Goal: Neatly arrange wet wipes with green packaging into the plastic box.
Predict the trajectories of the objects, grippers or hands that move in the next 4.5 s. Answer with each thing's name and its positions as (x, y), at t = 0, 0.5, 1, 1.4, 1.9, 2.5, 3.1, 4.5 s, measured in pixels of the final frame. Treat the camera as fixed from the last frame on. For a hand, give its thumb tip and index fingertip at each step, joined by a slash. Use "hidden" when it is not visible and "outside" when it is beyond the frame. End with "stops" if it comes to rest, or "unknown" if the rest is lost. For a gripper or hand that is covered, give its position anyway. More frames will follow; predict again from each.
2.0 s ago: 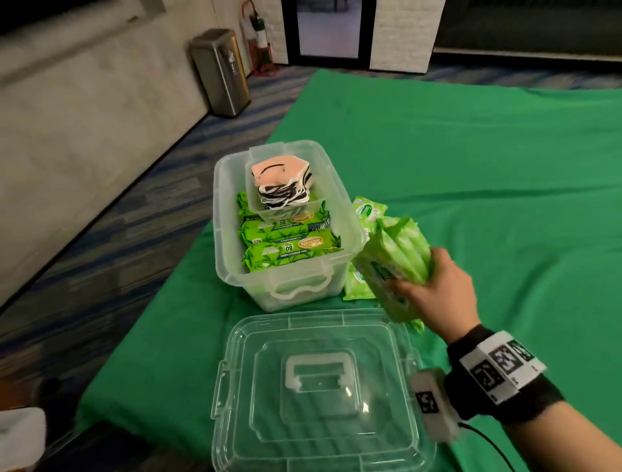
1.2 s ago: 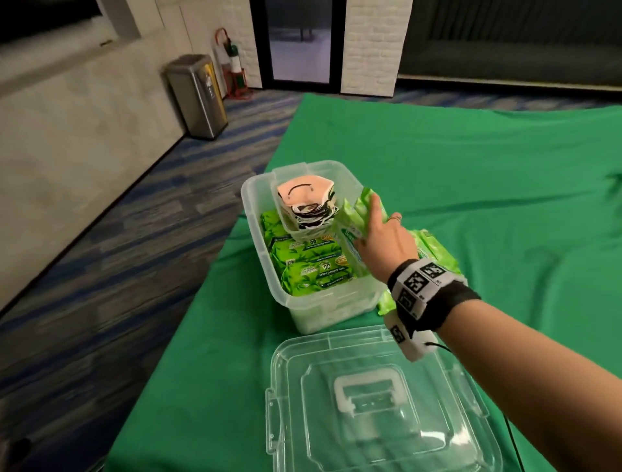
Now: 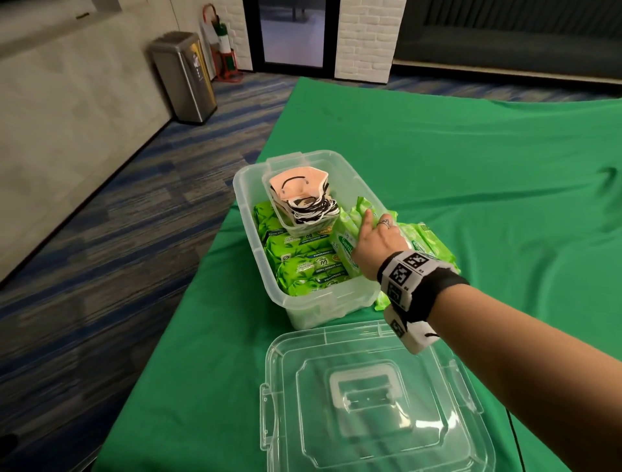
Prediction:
green wet wipe pack: (437, 300) (437, 300) (437, 300) (436, 299) (439, 297) (434, 303) (438, 323) (433, 332)
green wet wipe pack: (415, 240) (415, 240) (415, 240) (415, 240) (415, 240) (417, 241) (434, 288) (426, 297)
green wet wipe pack: (436, 245) (436, 245) (436, 245) (436, 245) (436, 245) (436, 245) (436, 245) (432, 288)

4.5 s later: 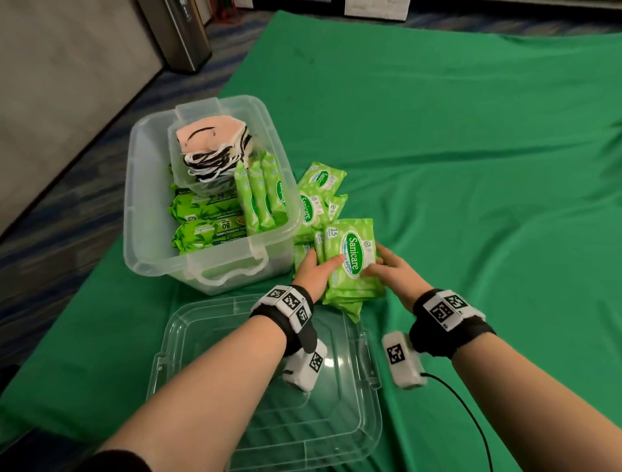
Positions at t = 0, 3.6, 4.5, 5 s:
green wet wipe pack: (347, 304) hidden (235, 203) (235, 203)
green wet wipe pack: (342, 267) hidden (220, 206) (220, 206)
green wet wipe pack: (353, 257) hidden (206, 210) (206, 210)

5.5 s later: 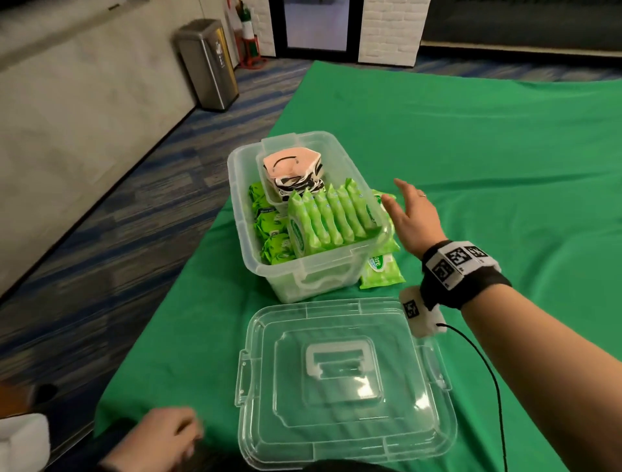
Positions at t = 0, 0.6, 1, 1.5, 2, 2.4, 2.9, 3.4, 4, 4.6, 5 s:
green wet wipe pack: hidden (376, 231) (373, 226) (389, 233) (410, 245) (414, 243) (457, 250) (398, 253) (394, 247) (397, 253) (386, 238)
green wet wipe pack: (381, 270) (392, 267) (389, 266) (409, 273) (433, 290) (438, 286) (403, 266) hidden hidden hidden hidden
green wet wipe pack: hidden (453, 202) (453, 202) (453, 202) (453, 202) (453, 202) (453, 202) (453, 202) (431, 202) (470, 190) (492, 194)

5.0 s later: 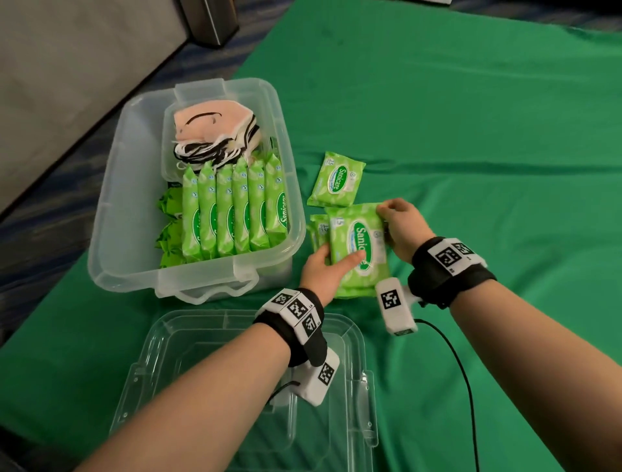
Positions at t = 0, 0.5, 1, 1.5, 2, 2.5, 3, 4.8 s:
green wet wipe pack: (323, 236) (340, 219) (358, 249) (375, 255) (376, 252) (373, 251) (376, 255) (357, 260)
green wet wipe pack: (358, 248) (337, 248) (362, 271) (378, 260) (371, 224) (342, 203) (346, 211) (376, 284)
green wet wipe pack: (337, 180) (337, 180) (337, 180) (337, 180) (334, 182) (341, 185) (347, 190) (357, 235)
left hand: (364, 251)/(357, 243) (351, 258)/(314, 219) (361, 230)/(333, 212) (351, 228)/(351, 226) (355, 227)/(356, 227) (353, 231)/(354, 231) (354, 232)/(356, 231) (333, 222)/(338, 230)
right hand: (376, 208)/(378, 211) (349, 275)/(347, 232) (365, 273)/(360, 224) (368, 235)/(377, 227) (343, 189)/(345, 158) (332, 196)/(328, 185) (339, 216)/(360, 183) (359, 286)/(365, 225)

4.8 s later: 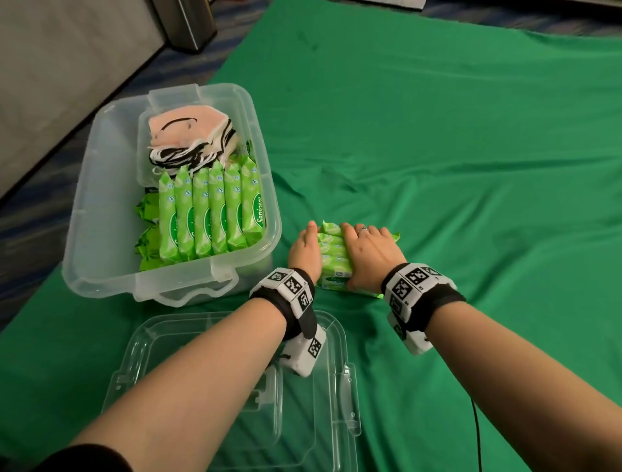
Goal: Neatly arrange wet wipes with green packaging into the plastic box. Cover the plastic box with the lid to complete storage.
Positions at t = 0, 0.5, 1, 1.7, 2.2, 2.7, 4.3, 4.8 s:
green wet wipe pack: (337, 272) hidden hidden hidden (75, 234) stops

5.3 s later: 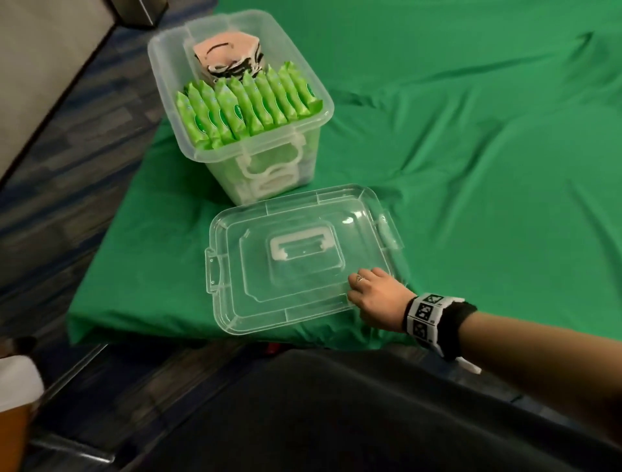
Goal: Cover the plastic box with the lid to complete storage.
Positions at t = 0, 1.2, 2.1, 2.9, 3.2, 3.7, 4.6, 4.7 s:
clear plastic box: (243, 105) (243, 105) (247, 110) (241, 110) (239, 110) (243, 110) (249, 114) (250, 117)

